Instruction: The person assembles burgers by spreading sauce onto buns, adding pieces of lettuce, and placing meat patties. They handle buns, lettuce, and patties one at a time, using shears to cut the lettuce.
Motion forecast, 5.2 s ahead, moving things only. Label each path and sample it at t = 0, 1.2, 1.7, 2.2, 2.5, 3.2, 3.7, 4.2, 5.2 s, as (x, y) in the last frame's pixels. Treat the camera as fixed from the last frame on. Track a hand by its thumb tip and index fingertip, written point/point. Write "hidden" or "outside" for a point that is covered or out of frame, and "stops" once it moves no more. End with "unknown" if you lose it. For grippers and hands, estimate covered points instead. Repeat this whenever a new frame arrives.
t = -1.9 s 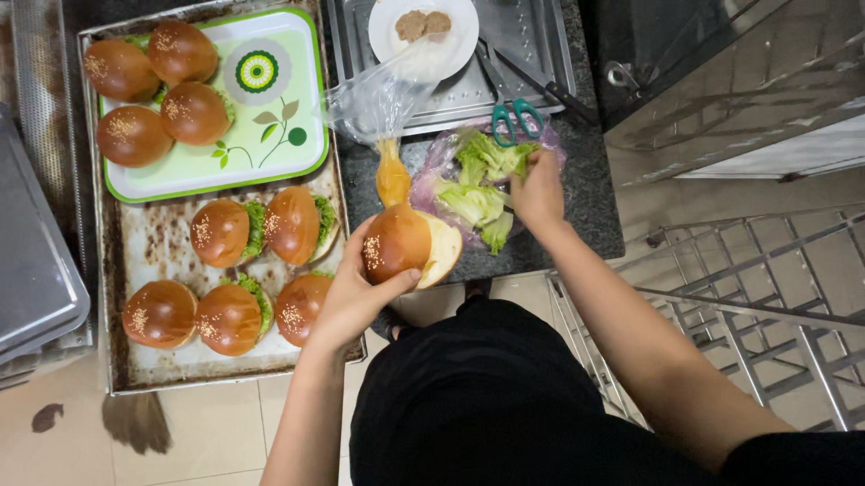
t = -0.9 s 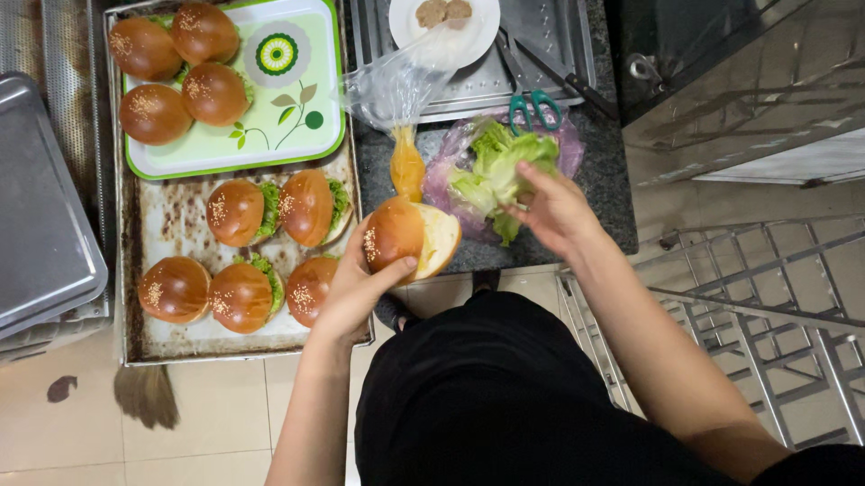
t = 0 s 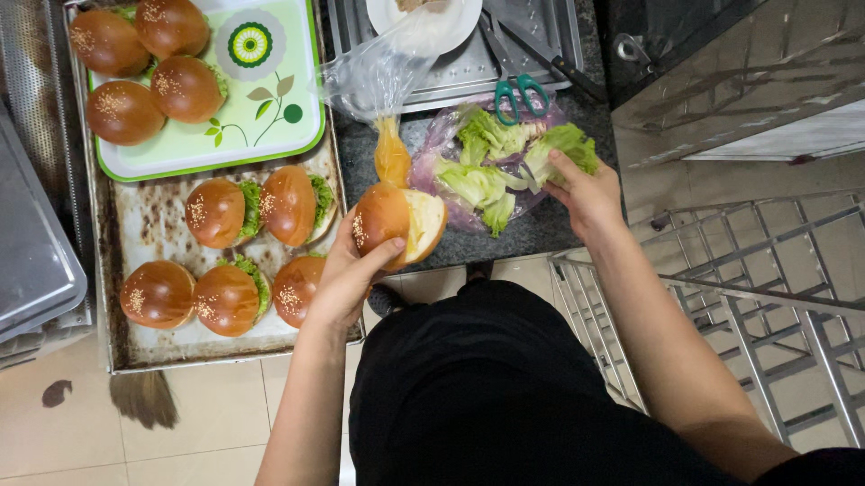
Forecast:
sesame burger bun: (397, 225) (379, 213) (384, 215) (379, 218) (375, 219) (391, 211) stops
large lettuce leaf: (560, 151) (423, 206) (420, 214) (415, 223) (410, 224) (425, 217) stops
curly green lettuce leaf: (485, 134) (485, 134) (485, 134) (485, 134) (485, 134) (502, 153) (530, 155) (523, 150) (522, 165)
left hand: (401, 244)/(374, 200) (394, 255)/(354, 184) (397, 259)/(349, 185) (396, 255)/(348, 190) (386, 251)/(342, 194) (402, 242)/(367, 184) (399, 244)/(365, 188) stops
right hand: (556, 155)/(556, 150) (435, 216)/(446, 204) (420, 229)/(455, 198) (452, 185)/(450, 171) (490, 127)/(494, 114) (511, 175)/(521, 146) (521, 171)/(511, 161) (503, 167)/(499, 160) (502, 188)/(527, 141)

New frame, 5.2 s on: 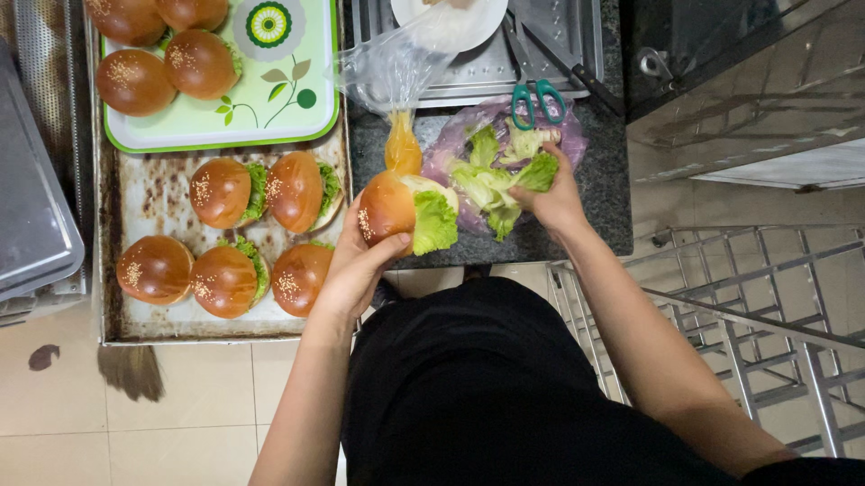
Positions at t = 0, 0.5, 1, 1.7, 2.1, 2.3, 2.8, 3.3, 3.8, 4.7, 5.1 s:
large lettuce leaf: (434, 221) (434, 221) (434, 221) (431, 224) (432, 223) (432, 223) (429, 223) (426, 223) (435, 226) (434, 242) (436, 245)
curly green lettuce leaf: (537, 171) (545, 162) (548, 157) (558, 162) (575, 141) (572, 137) (540, 130) (550, 145) stops
pale green lettuce leaf: (478, 184) (478, 184) (478, 184) (478, 184) (478, 184) (478, 184) (478, 184) (480, 163) (474, 183) (415, 204) (416, 203)
left hand: (406, 240)/(380, 185) (406, 238)/(381, 185) (405, 237)/(381, 186) (403, 239)/(378, 191) (403, 238)/(379, 192) (403, 238)/(379, 192) (398, 240)/(374, 194) (396, 241)/(372, 192) (405, 245)/(378, 195) (411, 265)/(368, 190) (418, 270)/(372, 191)
right hand: (512, 192)/(542, 146) (523, 171)/(523, 169) (528, 165)/(521, 170) (546, 175)/(547, 172) (570, 153)/(566, 152) (562, 148)/(556, 149) (526, 140)/(533, 123) (491, 167)/(498, 165) (497, 201)/(485, 163) (432, 210)/(447, 194) (425, 215)/(437, 196)

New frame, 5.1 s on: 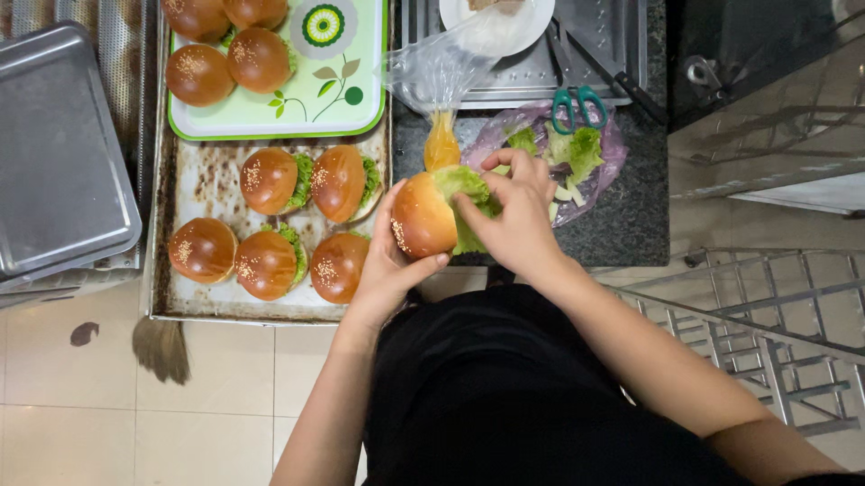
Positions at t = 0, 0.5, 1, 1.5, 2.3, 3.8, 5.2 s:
sesame burger bun: (431, 213) (429, 210) (417, 210) (405, 199) (437, 131) (305, 194) (208, 156)
large lettuce leaf: (468, 236) (467, 233) (455, 231) (442, 220) (483, 128) (340, 198) hidden
pale green lettuce leaf: (462, 186) (459, 185) (450, 182) (440, 184) (464, 83) (320, 162) (238, 138)
brown meat patty: hidden outside outside outside (504, 10) hidden hidden
left hand: (449, 260)/(407, 180) (440, 255)/(396, 179) (421, 264)/(383, 179) (403, 237)/(373, 168) (454, 122)/(407, 93) (240, 211)/(239, 174) (241, 168)/(225, 147)
right hand: (458, 206)/(470, 189) (457, 194)/(488, 158) (432, 187)/(446, 165) (448, 169)/(447, 155) (502, 0)/(522, 1) (328, 140)/(325, 150) (367, 218)/(367, 206)

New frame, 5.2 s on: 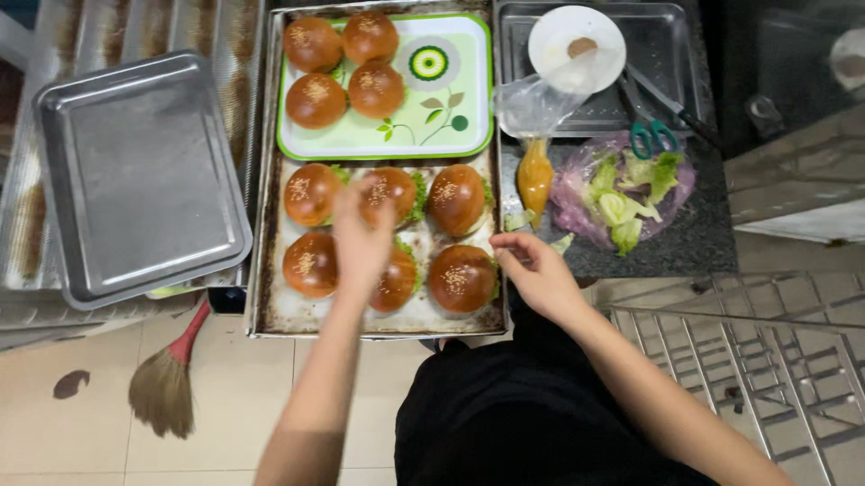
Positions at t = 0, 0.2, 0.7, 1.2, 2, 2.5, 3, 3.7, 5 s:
sesame burger bun: (311, 265) (311, 265) (311, 265) (311, 265) (311, 265) (315, 257) (458, 232) (572, 232) (543, 242)
piping bag of yellow sauce: (535, 173) (535, 173) (535, 173) (535, 173) (545, 178) (595, 151) (695, 159) (735, 214) (679, 167)
left hand: (387, 203)/(374, 183) (467, 242)/(461, 220) (540, 255)/(531, 236) (604, 239)/(594, 222) (434, 244)/(416, 224) (350, 267)/(267, 250) (479, 255)/(417, 204) (571, 252)/(540, 203) (549, 269)/(508, 214)
right hand: (499, 254)/(493, 243) (514, 247)/(509, 234) (575, 243)/(566, 236) (656, 204)/(649, 199) (528, 167)/(570, 148) (603, 120)/(599, 120) (768, 92)/(744, 130) (741, 152)/(704, 211) (646, 127)/(639, 144)

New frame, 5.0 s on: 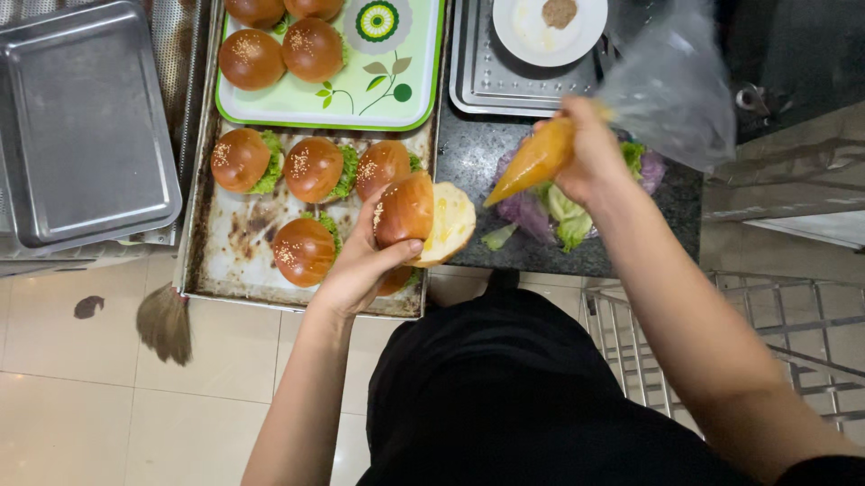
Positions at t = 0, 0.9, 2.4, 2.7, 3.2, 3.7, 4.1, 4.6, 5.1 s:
sesame burger bun: (422, 219) (465, 213) (462, 200) (460, 198) (453, 197) (452, 200) (455, 209) (455, 204) (455, 199)
piping bag of yellow sauce: (547, 149) (504, 148) stops
curly green lettuce leaf: (631, 158) (625, 154) (550, 177) (509, 192) (489, 210) (493, 200) (495, 211) stops
left hand: (419, 248)/(397, 185) (460, 241)/(443, 180) (478, 232)/(432, 177) (479, 238)/(428, 173) (468, 246)/(407, 171) (474, 249)/(404, 172) (473, 259)/(411, 179) (470, 246)/(422, 176) (464, 233)/(425, 174)
right hand: (567, 90)/(559, 109) (629, 157)/(653, 151) (572, 185)/(596, 189) (517, 212)/(543, 209) (489, 238)/(504, 222) (490, 222)/(492, 198) (486, 223)/(482, 202) (483, 225)/(480, 193) (544, 162)/(563, 159)

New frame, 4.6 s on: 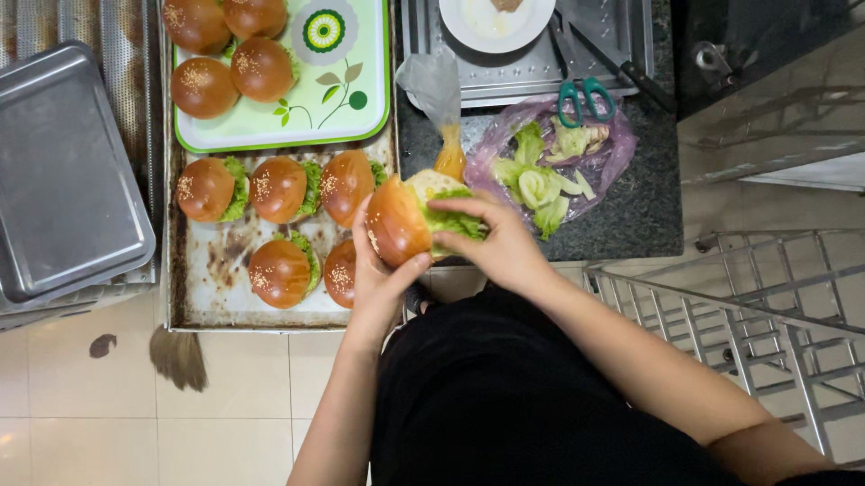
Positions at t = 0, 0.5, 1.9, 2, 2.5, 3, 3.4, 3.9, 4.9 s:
curly green lettuce leaf: (454, 217) (452, 217) (442, 226) (441, 227) (432, 227) (434, 227) (436, 225) (436, 225) (431, 240)
small lettuce leaf: (538, 186) (536, 183) (504, 172) (497, 179) (516, 167) (518, 161) (522, 155) (507, 163) (427, 200)
left hand: (430, 261)/(374, 195) (424, 248)/(381, 190) (415, 255)/(376, 203) (413, 256)/(373, 203) (405, 255)/(364, 207) (408, 256)/(365, 208) (409, 255)/(367, 207) (408, 255)/(366, 204) (426, 282)/(358, 202)
right hand: (441, 237)/(435, 204) (512, 155)/(532, 148) (523, 167)/(512, 166) (513, 169)/(498, 172) (523, 163)/(515, 154) (523, 158)/(516, 158) (514, 167)/(510, 161) (494, 179)/(495, 168) (421, 212)/(430, 195)

